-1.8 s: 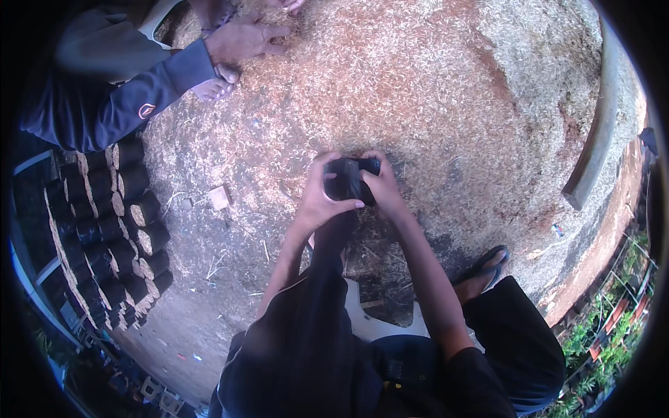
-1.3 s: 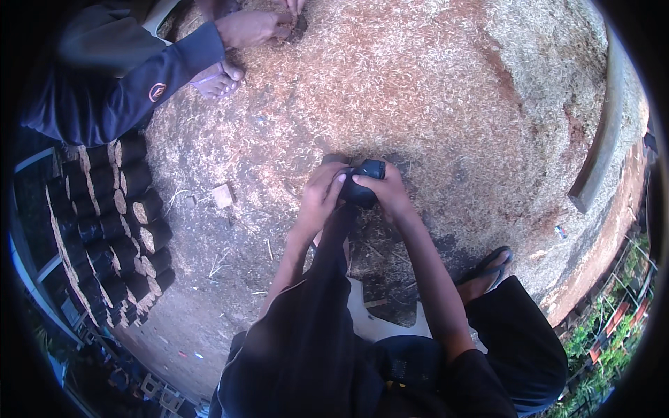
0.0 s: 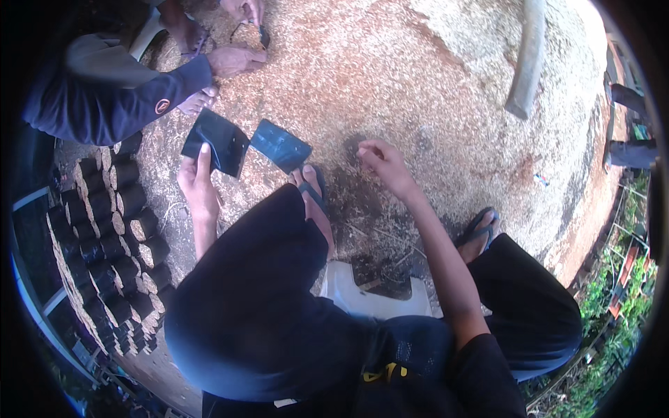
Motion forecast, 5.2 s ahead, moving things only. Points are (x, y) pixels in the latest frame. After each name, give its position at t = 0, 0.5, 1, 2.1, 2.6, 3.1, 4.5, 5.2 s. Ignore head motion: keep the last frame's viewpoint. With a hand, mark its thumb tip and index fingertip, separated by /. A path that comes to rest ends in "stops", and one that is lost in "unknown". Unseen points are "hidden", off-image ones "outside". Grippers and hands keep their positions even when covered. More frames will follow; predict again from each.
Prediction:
black plastic planting bag: (216, 142) (374, 142) (413, 153) (403, 166) (422, 188) (396, 134) (405, 130) (402, 137)
left hand: (203, 146)/(208, 137) (383, 137)/(384, 133) (416, 152)/(416, 141) (385, 149)/(384, 167) (398, 185)/(402, 183) (395, 168)/(388, 169) (392, 152)/(383, 159) (403, 163)/(393, 167)
right hand: (360, 149)/(360, 144) (421, 147)/(411, 129) (441, 145)/(446, 136) (436, 173)/(442, 169) (447, 160)/(449, 161) (418, 155)/(421, 167) (401, 164)/(402, 170) (419, 154)/(422, 162)

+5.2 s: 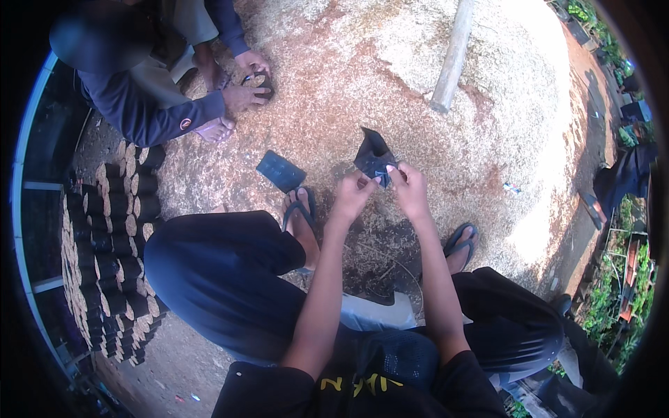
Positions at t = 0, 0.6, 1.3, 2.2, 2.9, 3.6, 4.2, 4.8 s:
black plastic planting bag: (374, 158) (363, 159) (363, 175) (417, 165) (424, 174) (420, 149) (423, 140) (415, 140)
left hand: (375, 178)/(369, 184) (363, 179)/(360, 175) (353, 178)/(361, 171) (404, 171)/(409, 179) (419, 177)/(419, 178) (399, 153)/(390, 163) (409, 164)/(405, 173) (394, 159)/(393, 164)
right hand: (388, 169)/(392, 177) (383, 179)/(388, 181) (387, 173)/(384, 175) (401, 186)/(412, 189) (429, 166)/(423, 169) (408, 167)/(413, 167) (418, 164)/(418, 177) (416, 173)/(415, 183)

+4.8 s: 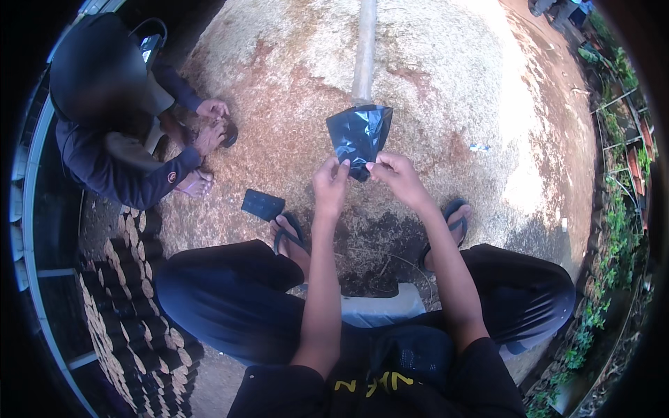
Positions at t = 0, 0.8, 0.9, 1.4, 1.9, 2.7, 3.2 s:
black plastic planting bag: (360, 138) (366, 164) (369, 163) (369, 166) (372, 160) (346, 152) (358, 148)
left hand: (347, 161)/(348, 166) (338, 175)/(340, 162) (344, 176)/(341, 158) (350, 174)/(342, 177) (369, 165)/(362, 163) (357, 172)/(353, 166) (363, 166)/(364, 152)
right hand: (369, 166)/(373, 176) (373, 161)/(387, 142) (377, 160)/(388, 141) (383, 170)/(386, 149) (386, 162)/(386, 145) (369, 173)/(368, 153) (388, 166)/(387, 149)

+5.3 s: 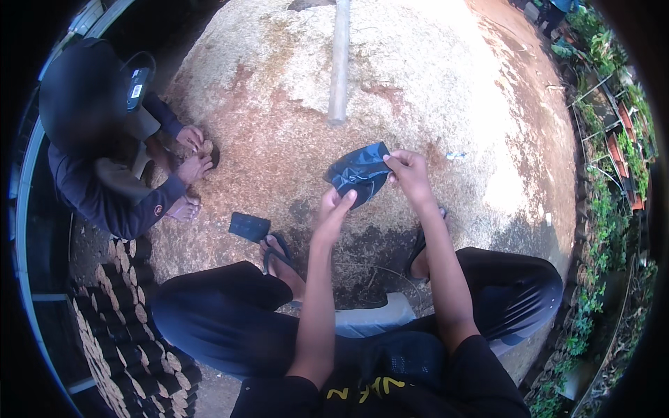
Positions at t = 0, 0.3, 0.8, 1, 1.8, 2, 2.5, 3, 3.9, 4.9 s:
black plastic planting bag: (360, 173) (358, 188) (348, 185) (335, 185) (331, 185) (327, 181) (346, 183) (336, 186) (337, 190) (323, 207)
left hand: (345, 181)/(352, 174) (344, 182)/(350, 186) (330, 177)/(337, 173) (301, 173)/(327, 168) (295, 183)/(320, 175) (284, 188)/(309, 176) (336, 186)/(339, 181) (304, 175)/(334, 172) (340, 202)/(334, 205) (309, 200)/(323, 191)
right hand: (384, 156)/(382, 157) (389, 156)/(391, 148) (384, 154)/(381, 155) (365, 162)/(358, 157) (363, 165)/(360, 168) (362, 167)/(363, 172) (381, 158)/(386, 162) (357, 161)/(368, 146) (342, 175)/(351, 180) (325, 210)/(319, 206)

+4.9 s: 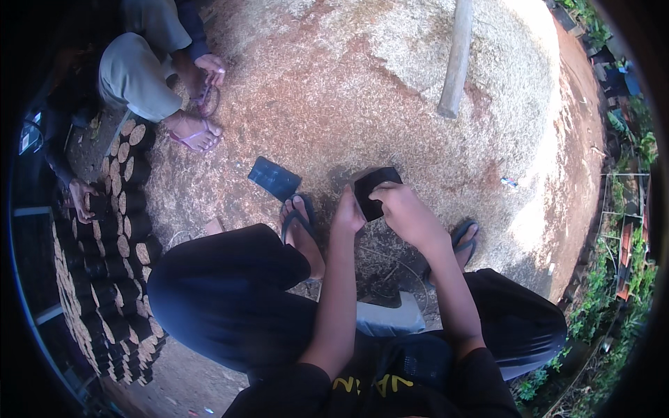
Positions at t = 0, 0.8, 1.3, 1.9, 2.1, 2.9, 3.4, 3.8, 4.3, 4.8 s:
black plastic planting bag: (373, 191) (368, 194) (327, 199) (362, 208) (358, 208) (364, 162) (375, 162) (370, 179) (386, 160) (383, 152)
handful of rice husk potting mix: hidden hidden hidden hidden hidden hidden (423, 153) (425, 162) (430, 158) (404, 153)
left hand: (357, 176)/(374, 171) (349, 181)/(359, 176) (315, 192)/(326, 182) (357, 200)/(366, 192) (352, 200)/(362, 193) (363, 158)/(329, 163) (373, 142)/(355, 133) (362, 170)/(367, 160) (375, 166)/(391, 143) (374, 156)/(372, 147)
right hand: (382, 201)/(376, 194) (383, 206)/(374, 198) (408, 163)/(385, 166) (403, 118)/(432, 130) (376, 110)/(409, 119) (371, 141)/(383, 121) (437, 137)/(430, 142) (447, 151)/(431, 152) (455, 145)/(430, 137) (424, 137)/(408, 138)

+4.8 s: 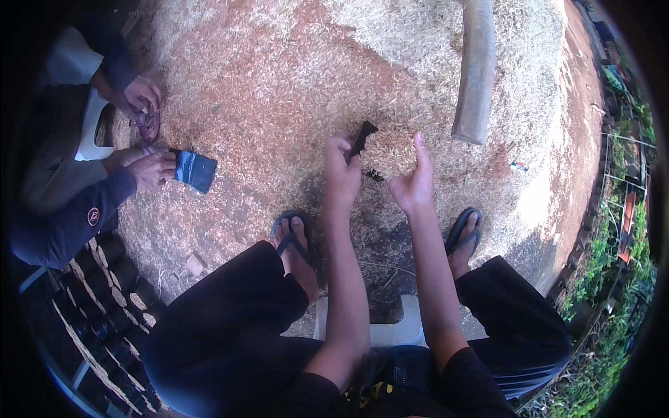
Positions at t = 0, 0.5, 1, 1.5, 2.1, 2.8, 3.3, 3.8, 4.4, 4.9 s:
black plastic planting bag: (365, 149) (366, 155) (368, 160) (365, 156) (376, 160) (369, 162) (369, 169) (378, 167) (376, 167) (372, 168)
handful of rice husk potting mix: (392, 153) (388, 149) (375, 151) hidden hidden hidden hidden hidden hidden hidden
left hand: (354, 156)/(350, 146) (353, 149)/(345, 158) (350, 145)/(346, 155) (341, 148)/(336, 158) (351, 163)/(338, 172) (349, 171)/(341, 180) (352, 177)/(342, 185) (326, 174)/(332, 174) (353, 177)/(349, 187) (356, 179)/(351, 182)
right hand: (418, 132)/(395, 127) (407, 134)/(404, 132) (385, 145)/(385, 128) (389, 152)/(379, 140) (401, 144)/(407, 149) (393, 159)/(399, 161) (399, 167)/(406, 171) (410, 154)/(413, 162) (412, 134)/(388, 153) (414, 123)/(434, 120)

